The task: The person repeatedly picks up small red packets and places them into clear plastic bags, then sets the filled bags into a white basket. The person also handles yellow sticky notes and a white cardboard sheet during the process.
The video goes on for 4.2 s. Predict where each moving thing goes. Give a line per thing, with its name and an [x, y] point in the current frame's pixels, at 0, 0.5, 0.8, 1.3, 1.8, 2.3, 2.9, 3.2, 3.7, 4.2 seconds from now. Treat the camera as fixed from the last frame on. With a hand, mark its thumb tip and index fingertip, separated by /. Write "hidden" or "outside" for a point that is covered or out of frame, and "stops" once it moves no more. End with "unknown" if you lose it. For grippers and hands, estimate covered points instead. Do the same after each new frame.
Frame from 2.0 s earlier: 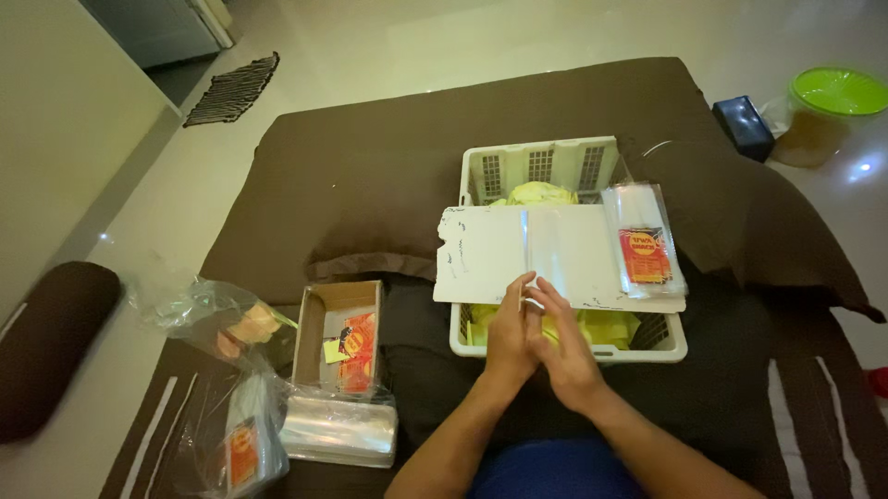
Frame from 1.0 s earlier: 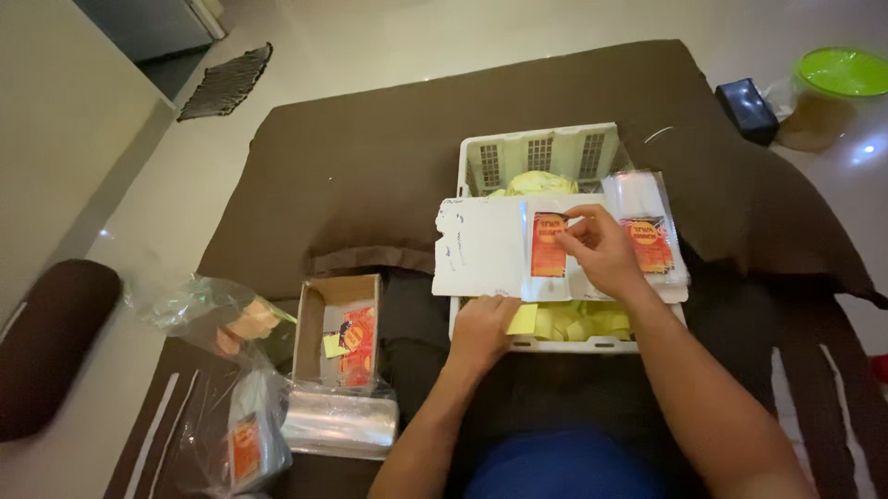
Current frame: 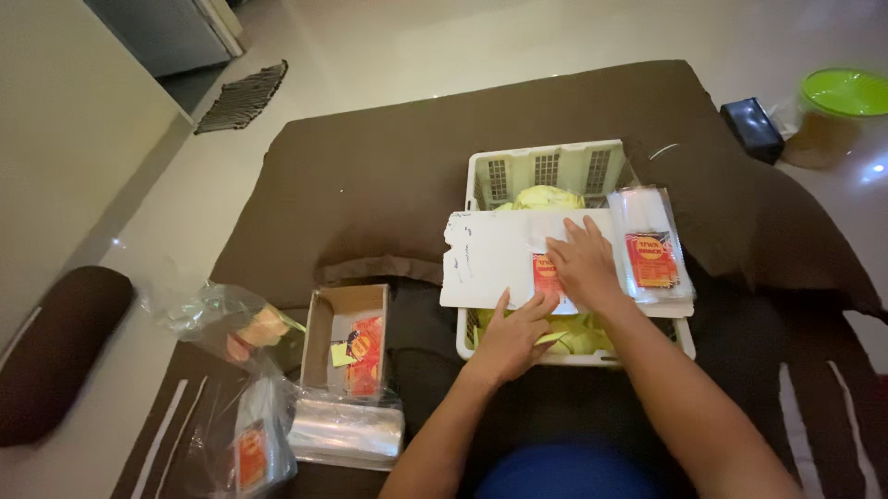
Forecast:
stack of red labels with yellow backing: [549, 337] [549, 334] [554, 338] [537, 305] [527, 299] [531, 316] [521, 314] stops
red snack label: [545, 274] [545, 272] [631, 236] [651, 253] stops
red snack label: hidden hidden hidden hidden hidden hidden [566, 346] [583, 294] [588, 291] [574, 254]
clear plastic bag: [551, 258] [552, 256] [634, 219] [647, 239] stops
left hand: [551, 347]/[544, 335] [550, 344]/[546, 333] [565, 339]/[566, 326] [548, 313]/[552, 305] [536, 303]/[523, 264] [538, 312]/[538, 288] [547, 328]/[546, 324] [530, 324]/[524, 310] [524, 323]/[518, 308] [519, 323]/[517, 310]
right hand: [550, 255]/[549, 238] [558, 251]/[577, 213] [646, 210]/[671, 177] [572, 286]/[575, 256] [527, 342]/[540, 284] [541, 329]/[545, 295] [572, 327]/[574, 320] [612, 286]/[613, 282] [618, 275]/[619, 268] [590, 247]/[599, 228]

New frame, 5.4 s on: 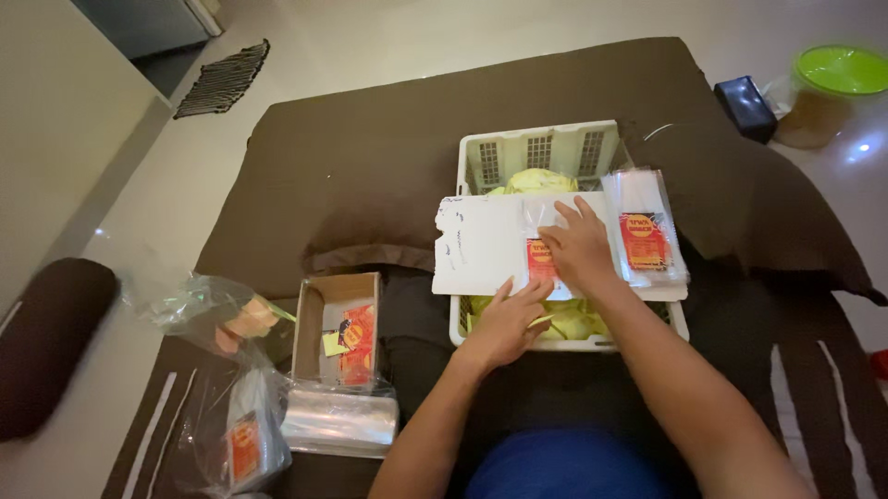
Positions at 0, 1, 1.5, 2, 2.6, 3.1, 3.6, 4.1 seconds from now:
stack of red labels with yellow backing: [540, 320] [531, 291] [523, 290] [517, 309] [511, 310] [535, 316] [544, 323] [544, 326]
red snack label: [541, 261] [645, 243] stops
red snack label: hidden hidden hidden [543, 294] [549, 236] [540, 256] stops
clear plastic bag: [545, 247] [642, 228] stops
left hand: [547, 328]/[539, 319] [539, 298]/[540, 275] [539, 293]/[518, 253] [535, 302]/[531, 283] [509, 319]/[508, 303] [532, 323]/[533, 300] [537, 333]/[538, 319] [542, 334]/[539, 324]
right hand: [546, 238]/[542, 225] [539, 294]/[539, 269] [515, 339]/[533, 271] [561, 286]/[560, 275] [561, 232]/[567, 214] [550, 255]/[556, 234] [541, 239]/[546, 221] [529, 214]/[552, 171]

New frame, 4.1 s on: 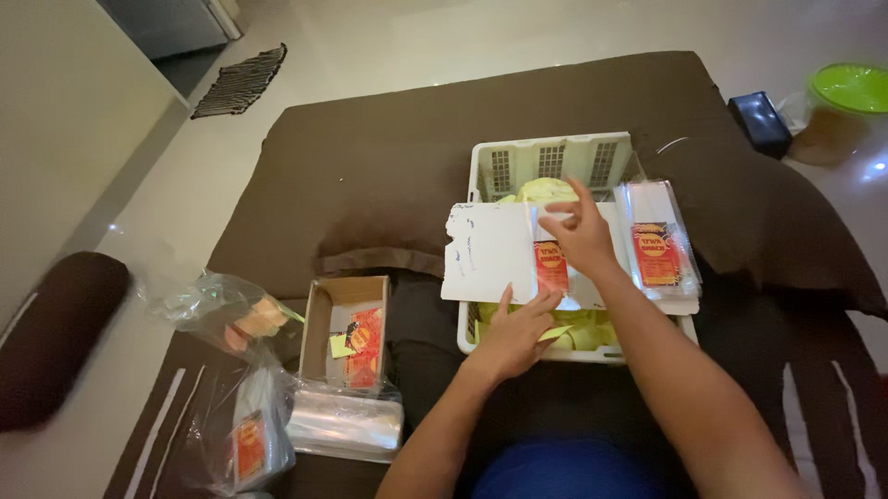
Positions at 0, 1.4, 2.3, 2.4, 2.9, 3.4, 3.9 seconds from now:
stack of red labels with yellow backing: [554, 333] [544, 302] [535, 296] [535, 295] [525, 305] [520, 310] [529, 318]
red snack label: [551, 266] [661, 250] stops
red snack label: hidden hidden hidden hidden hidden [567, 354] [556, 264]
clear plastic bag: [554, 252] [657, 236] stops
left hand: [551, 341]/[548, 331] [547, 308]/[551, 288] [546, 304]/[537, 262] [547, 303]/[533, 260] [539, 303]/[534, 261] [546, 323]/[554, 314] [521, 320]/[523, 304]
right hand: [541, 221]/[565, 179] [564, 295]/[565, 267] [545, 323]/[548, 273] [545, 322]/[545, 274] [534, 330]/[539, 292] [563, 331]/[563, 321] [564, 261]/[570, 239]

